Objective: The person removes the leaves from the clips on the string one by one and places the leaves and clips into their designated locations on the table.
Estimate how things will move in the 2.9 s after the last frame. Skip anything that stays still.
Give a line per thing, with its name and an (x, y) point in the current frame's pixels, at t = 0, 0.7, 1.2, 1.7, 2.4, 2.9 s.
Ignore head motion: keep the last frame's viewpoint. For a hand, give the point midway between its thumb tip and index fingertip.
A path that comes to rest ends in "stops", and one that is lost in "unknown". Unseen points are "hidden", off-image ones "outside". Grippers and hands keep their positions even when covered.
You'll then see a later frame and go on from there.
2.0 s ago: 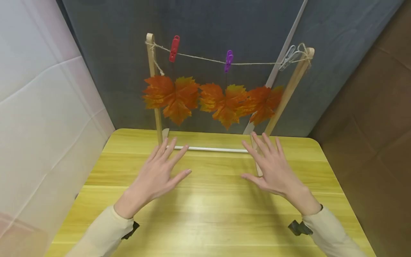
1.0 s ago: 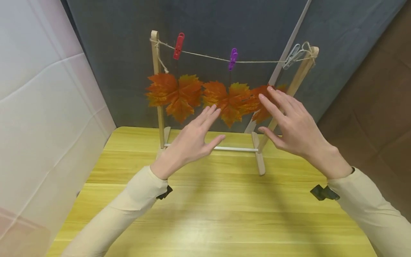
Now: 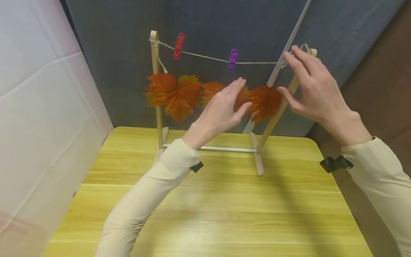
orange maple leaf: (265, 102) (265, 102) (265, 102) (265, 102) (271, 107) (270, 107)
left hand: (239, 93) (252, 84) (262, 83) (267, 85) (267, 90) (265, 93)
right hand: (274, 73) (278, 60) (280, 59) (282, 55) (286, 54) (285, 57)

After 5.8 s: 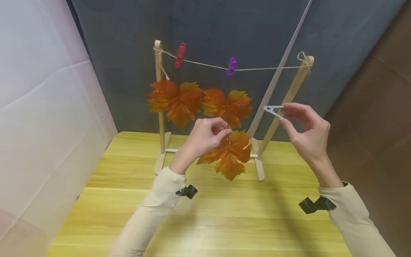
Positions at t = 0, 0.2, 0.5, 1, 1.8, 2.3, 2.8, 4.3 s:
orange maple leaf: (229, 153) (220, 166) (201, 177) (179, 196) (149, 216) (137, 221) (130, 223) (125, 221)
pale blue-gray clothespin: (274, 110) (270, 118) (268, 130) (267, 149) (272, 168) (278, 178) (279, 185) (276, 188)
left hand: (221, 133) (213, 142) (195, 150) (173, 167) (141, 184) (132, 192) (124, 194) (122, 195)
right hand: (273, 114) (271, 121) (268, 133) (267, 152) (271, 170) (276, 179) (276, 185) (275, 188)

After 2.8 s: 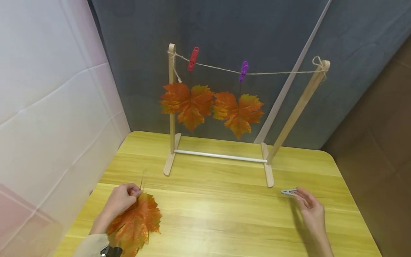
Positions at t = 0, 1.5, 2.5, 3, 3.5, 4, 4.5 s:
left hand: (133, 193) (131, 193) (137, 174) (155, 156) (176, 139) (192, 123) (205, 103)
right hand: (286, 192) (285, 195) (289, 177) (287, 157) (278, 138) (268, 120) (263, 98)

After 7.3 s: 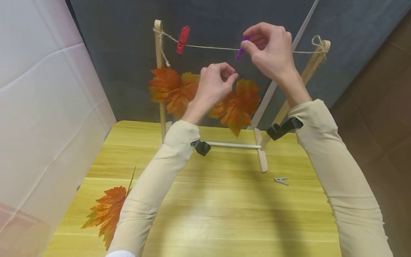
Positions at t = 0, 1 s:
orange maple leaf: (236, 106) (229, 120)
purple clothespin: (242, 49) (251, 48)
left hand: (228, 77) (217, 92)
right hand: (234, 41) (244, 44)

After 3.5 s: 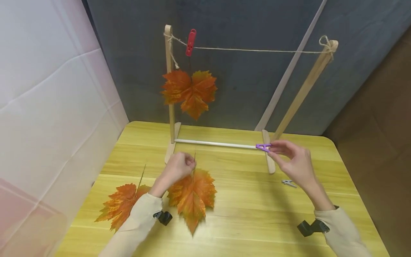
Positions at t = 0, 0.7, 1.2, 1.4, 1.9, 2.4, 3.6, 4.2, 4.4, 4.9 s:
orange maple leaf: (193, 196) (191, 203) stops
purple clothespin: (263, 148) (275, 175) (285, 187) (289, 191) (294, 194) stops
left hand: (187, 163) (184, 173) (185, 175) (185, 175) (183, 174) (174, 166) (154, 138) (153, 121) (153, 115) (157, 99)
right hand: (260, 149) (271, 176) (279, 187) (283, 191) (289, 194) (290, 195) (271, 145) (251, 125) (244, 116) (233, 93)

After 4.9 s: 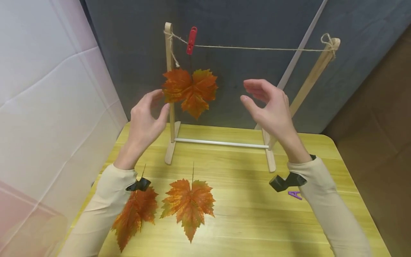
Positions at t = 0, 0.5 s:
left hand: (157, 99) (160, 83)
right hand: (234, 92) (221, 63)

